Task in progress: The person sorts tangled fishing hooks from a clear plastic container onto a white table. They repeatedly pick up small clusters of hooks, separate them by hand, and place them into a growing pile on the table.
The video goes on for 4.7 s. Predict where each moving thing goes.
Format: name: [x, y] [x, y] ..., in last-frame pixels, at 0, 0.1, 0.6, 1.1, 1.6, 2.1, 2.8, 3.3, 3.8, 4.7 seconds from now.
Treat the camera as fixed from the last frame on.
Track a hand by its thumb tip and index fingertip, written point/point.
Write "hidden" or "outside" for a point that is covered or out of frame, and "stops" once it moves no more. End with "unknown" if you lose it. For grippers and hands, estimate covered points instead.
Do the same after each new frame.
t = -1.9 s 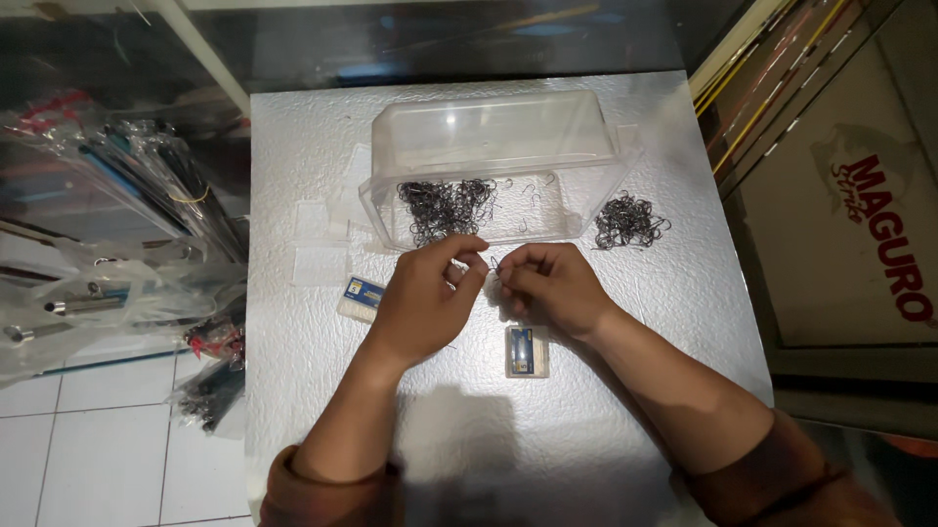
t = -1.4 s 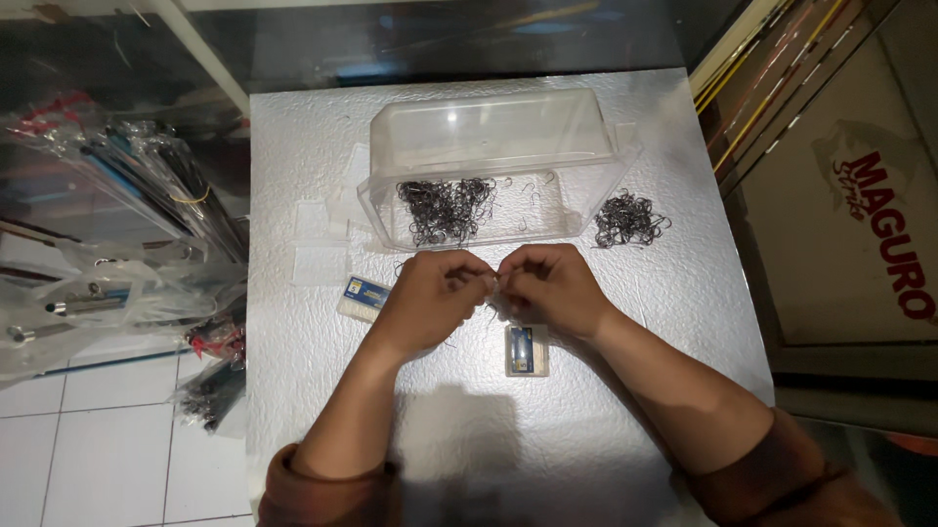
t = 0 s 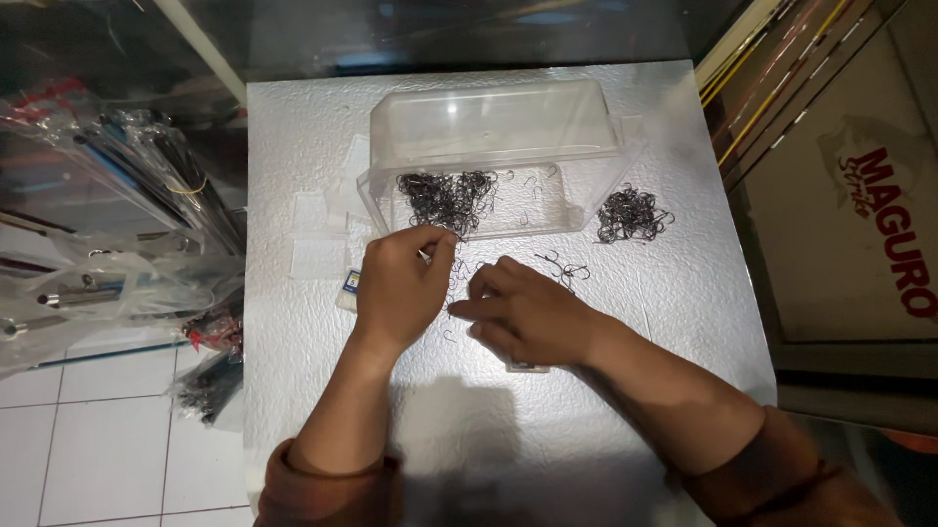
few linked black fishing hooks: hidden hidden [475, 301] [492, 268] [490, 265] [497, 259] [502, 261] [507, 266] [508, 269] hidden
left hand: [446, 242]/[456, 248] [442, 240]/[452, 247] [446, 242]/[456, 249] [456, 253]/[472, 257] [463, 256]/[476, 262] [487, 261]/[500, 267] [490, 265]/[506, 252] [498, 268]/[504, 263] [503, 275]/[506, 267] [432, 247]/[442, 245]
right hand: [470, 324]/[456, 315] [469, 327]/[453, 314] [485, 312]/[490, 315] [502, 263]/[499, 252] [502, 268]/[509, 246] [500, 262]/[516, 240] [510, 261]/[525, 247] [514, 266]/[536, 250] [513, 267]/[537, 254] [528, 268]/[545, 261]

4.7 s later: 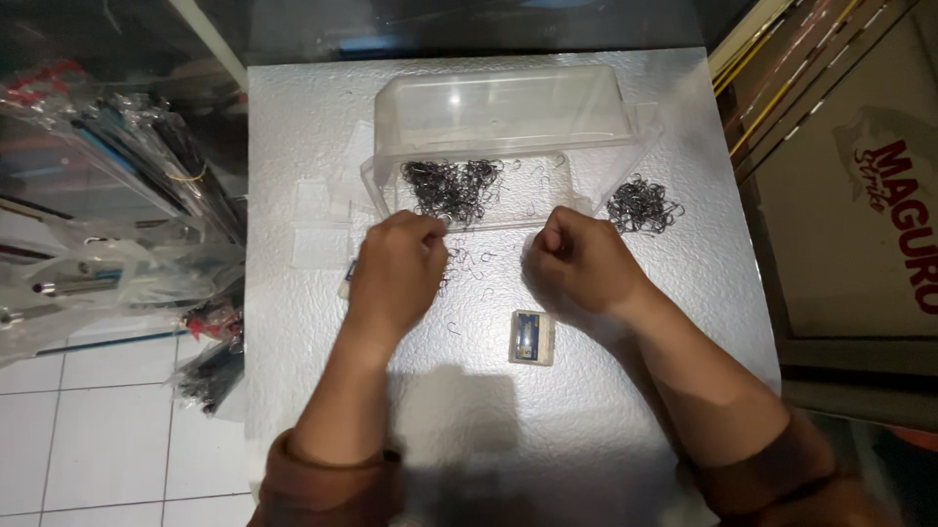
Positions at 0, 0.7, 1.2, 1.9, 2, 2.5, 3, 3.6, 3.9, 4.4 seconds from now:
small cluster of black fishing hooks: hidden hidden [496, 270] [500, 267] [500, 261] [503, 257] [552, 248] hidden hidden hidden
left hand: [438, 238]/[448, 235] [397, 276]/[411, 283] [475, 273]/[487, 270] [493, 273]/[495, 241] [488, 268]/[493, 236] [484, 256]/[487, 229] [420, 202]/[418, 196] [386, 260]/[382, 264] [393, 260]/[399, 259] [472, 266]/[480, 264]
right hand: [535, 260]/[552, 253] [545, 255]/[547, 250] [502, 277]/[487, 252] [511, 264]/[508, 257] [510, 266]/[509, 258] [516, 260]/[517, 249] [561, 250]/[557, 244] [554, 248]/[542, 238] [545, 251]/[532, 243] [505, 273]/[494, 268]

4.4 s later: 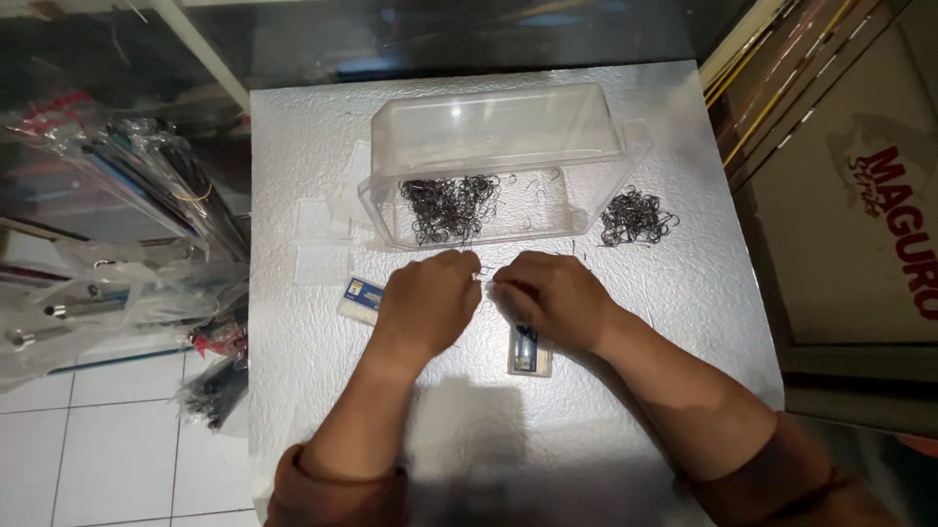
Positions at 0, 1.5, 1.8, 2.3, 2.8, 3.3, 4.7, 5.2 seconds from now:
black fishing hook: [487, 272] [508, 240] [506, 239] [545, 257] hidden hidden hidden hidden
small tangle of black fishing hooks: hidden hidden hidden hidden hidden hidden [451, 227] [479, 255]
left hand: [469, 280]/[477, 277] [465, 236]/[469, 238] [467, 240]/[469, 235] [489, 249]/[494, 252] [522, 298]/[535, 286] [447, 263]/[440, 257] [446, 223]/[449, 215] [469, 244]/[472, 239]
right hand: [501, 287]/[490, 281] [520, 248]/[515, 246] [516, 247]/[512, 246] [551, 258]/[549, 256] [580, 264]/[577, 257] [559, 258]/[553, 247] [532, 277]/[525, 267] [530, 283]/[520, 272]

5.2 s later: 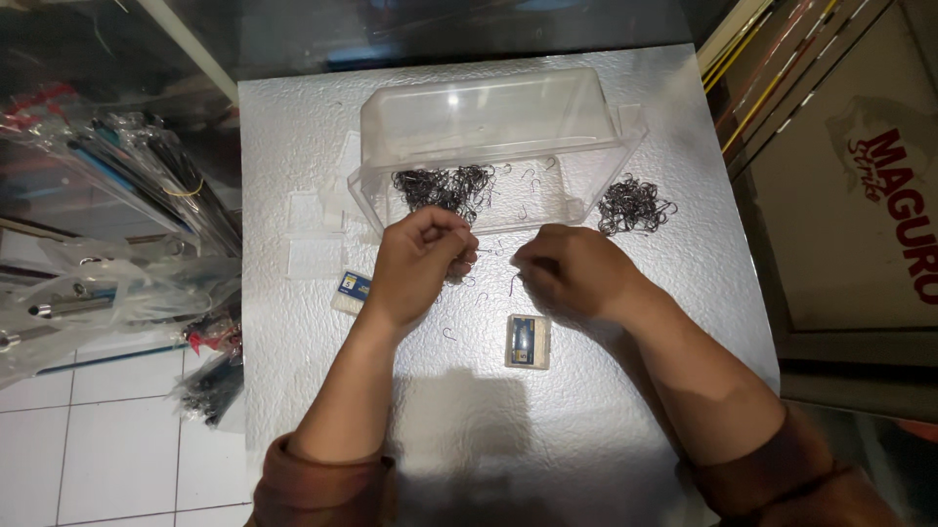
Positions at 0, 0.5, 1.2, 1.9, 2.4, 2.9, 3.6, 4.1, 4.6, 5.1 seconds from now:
small tangle of black fishing hooks: [475, 246] [489, 260] [501, 259] [501, 251] [499, 250] [505, 256] [521, 252] [547, 260] hidden hidden
left hand: [464, 234]/[468, 230] [478, 243]/[483, 243] [482, 251]/[485, 249] [468, 254]/[476, 251] [470, 253]/[477, 264] [470, 257]/[477, 269] [460, 237]/[464, 243] [464, 244]/[468, 248] [493, 263]/[502, 267] [501, 282]/[511, 256]
right hand: [527, 273]/[516, 262] [526, 267]/[513, 263] [516, 256]/[511, 248] [528, 257]/[520, 245] [519, 252]/[514, 245] [518, 265]/[515, 251] [536, 254]/[525, 247] [560, 257]/[548, 255] [550, 255]/[532, 221] [524, 281]/[526, 274]

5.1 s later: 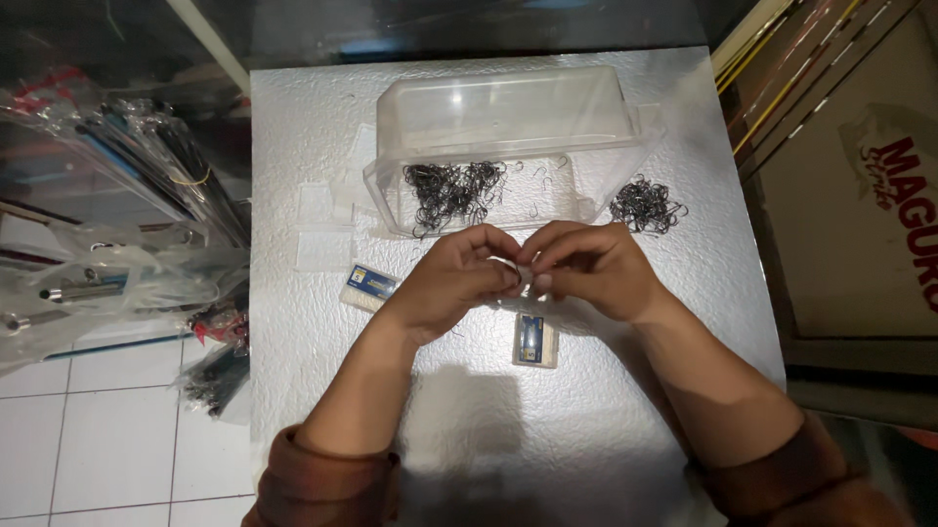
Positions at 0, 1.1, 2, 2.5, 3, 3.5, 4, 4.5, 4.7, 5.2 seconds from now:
left hand: [510, 282]/[520, 257] [460, 225]/[464, 204] [449, 208]/[448, 210] [478, 240]/[473, 222] [474, 236]/[468, 238] [467, 235]/[467, 233] [469, 229]/[465, 235] [449, 192]/[449, 195] [453, 195]/[453, 200] [515, 243]/[519, 236]
right hand: [534, 282]/[537, 276] [567, 269]/[551, 256] [549, 253]/[537, 235] [545, 242]/[537, 231] [514, 267]/[503, 260] [515, 279]/[494, 266] [539, 247]/[524, 237] [542, 245]/[528, 239] [537, 248]/[524, 239] [543, 233]/[543, 228]

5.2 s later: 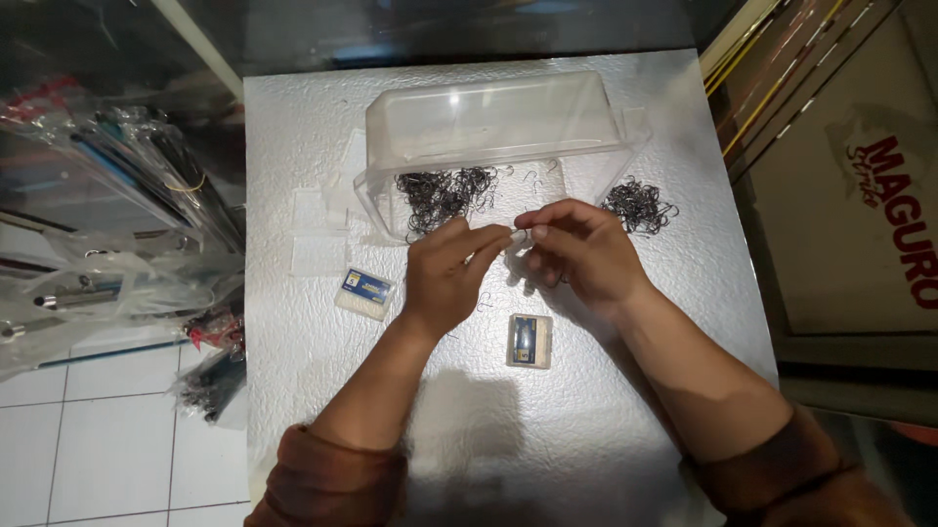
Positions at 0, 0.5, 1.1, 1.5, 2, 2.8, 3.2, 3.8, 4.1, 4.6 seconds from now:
few linked black fishing hooks: [517, 234] [524, 237] [523, 229] [544, 244] hidden hidden hidden hidden hidden hidden
small bunch of black fishing hooks: hidden hidden hidden hidden hidden hidden hidden [446, 208] [438, 201] [431, 194]
left hand: [506, 241]/[510, 234] [515, 266]/[523, 232] [506, 252]/[506, 246] [414, 210]/[412, 201] [424, 211]/[413, 210] [449, 220]/[450, 197] [432, 218]/[440, 203] [440, 210]/[441, 200] [435, 213]/[436, 203] [428, 203]/[428, 193]
right hand: [534, 232]/[534, 226] [525, 237]/[527, 227] [535, 231]/[540, 218] [551, 262]/[547, 258] [599, 199]/[583, 193] [547, 284]/[542, 281] [550, 273]/[548, 261] [531, 274]/[531, 262] stops

